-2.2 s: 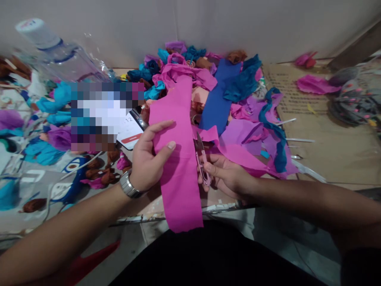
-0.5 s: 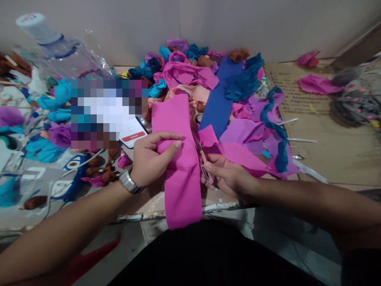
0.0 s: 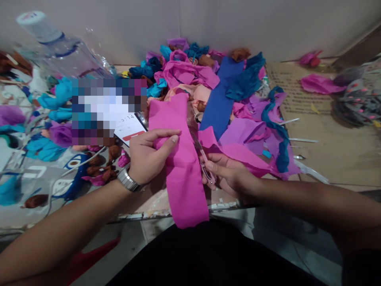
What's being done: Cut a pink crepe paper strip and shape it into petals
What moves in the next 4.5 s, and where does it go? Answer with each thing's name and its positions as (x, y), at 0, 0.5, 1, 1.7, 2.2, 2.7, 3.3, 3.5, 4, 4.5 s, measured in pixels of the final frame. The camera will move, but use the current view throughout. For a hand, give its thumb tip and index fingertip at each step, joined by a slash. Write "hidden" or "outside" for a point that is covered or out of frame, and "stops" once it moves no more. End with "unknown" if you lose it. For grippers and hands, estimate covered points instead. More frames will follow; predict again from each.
left hand: (176, 137)/(177, 132) (171, 133)/(173, 129) (169, 131)/(170, 128) (171, 132)/(172, 129) (177, 137)/(174, 131) (177, 137)/(172, 130) (170, 131)/(169, 128) (163, 128)/(169, 128) (163, 128)/(169, 129) (171, 133)/(172, 129)

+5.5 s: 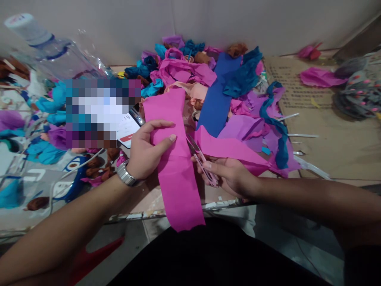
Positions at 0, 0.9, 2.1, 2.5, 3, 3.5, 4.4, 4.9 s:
right hand: (202, 163)/(193, 165) (199, 166)/(197, 162) (200, 166)/(201, 170) (199, 165)/(201, 172) (199, 164)/(200, 169) (199, 164)/(201, 171) stops

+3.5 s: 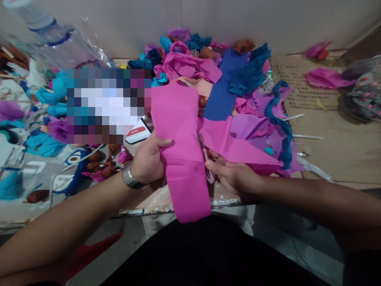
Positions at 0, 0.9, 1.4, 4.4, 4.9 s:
left hand: (176, 140)/(176, 126) (177, 141)/(177, 125) (176, 142)/(176, 122) (179, 149)/(176, 124) (178, 150)/(182, 134)
right hand: (203, 162)/(205, 169) (201, 163)/(204, 169) (202, 163)/(205, 170) (203, 159)/(200, 152) (206, 158)/(203, 154)

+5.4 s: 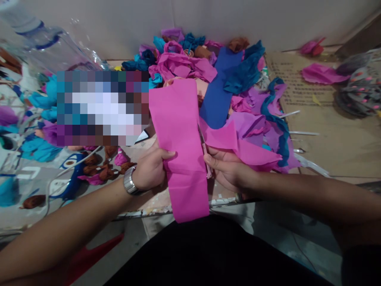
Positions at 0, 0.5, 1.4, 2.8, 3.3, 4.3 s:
left hand: (177, 151)/(178, 130) (176, 152)/(177, 128) (173, 149)/(174, 128) (177, 152)/(178, 129) (178, 154)/(179, 129) (171, 130)/(181, 124)
right hand: (202, 159)/(197, 152) (202, 159)/(198, 156) (203, 158)/(206, 165) (205, 154)/(202, 156) (205, 155)/(205, 160) (204, 155)/(204, 160)

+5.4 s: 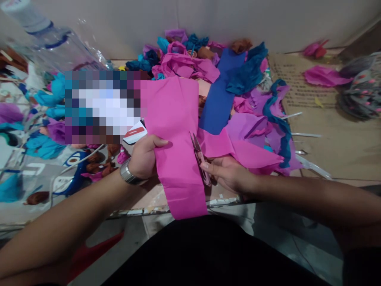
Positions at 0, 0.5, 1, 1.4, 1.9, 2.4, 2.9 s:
small pink-handled scissors: (200, 158) (201, 157) (201, 155) (202, 153) (202, 153) (202, 153) (204, 150)
right hand: (201, 163)/(205, 179) (201, 162)/(203, 176) (200, 162)/(198, 169) (201, 160)/(198, 168) (200, 161)/(194, 160) (202, 162)/(198, 160) (202, 157)/(197, 153)

